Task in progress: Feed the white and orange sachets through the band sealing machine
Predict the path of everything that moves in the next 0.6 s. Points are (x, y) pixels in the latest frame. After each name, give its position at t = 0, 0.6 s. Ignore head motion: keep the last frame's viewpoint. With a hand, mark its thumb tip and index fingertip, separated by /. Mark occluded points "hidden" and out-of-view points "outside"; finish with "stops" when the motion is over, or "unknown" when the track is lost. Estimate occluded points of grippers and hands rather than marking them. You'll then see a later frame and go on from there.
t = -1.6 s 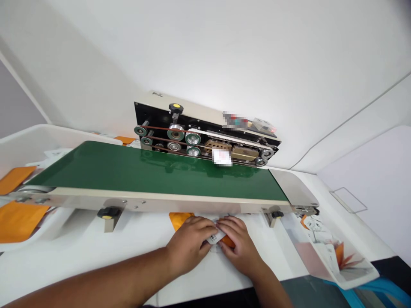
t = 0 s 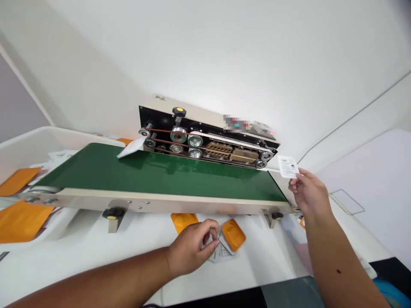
white printed sachet: (288, 167) (264, 166)
right hand: (292, 174)/(294, 170) (271, 170)/(271, 167)

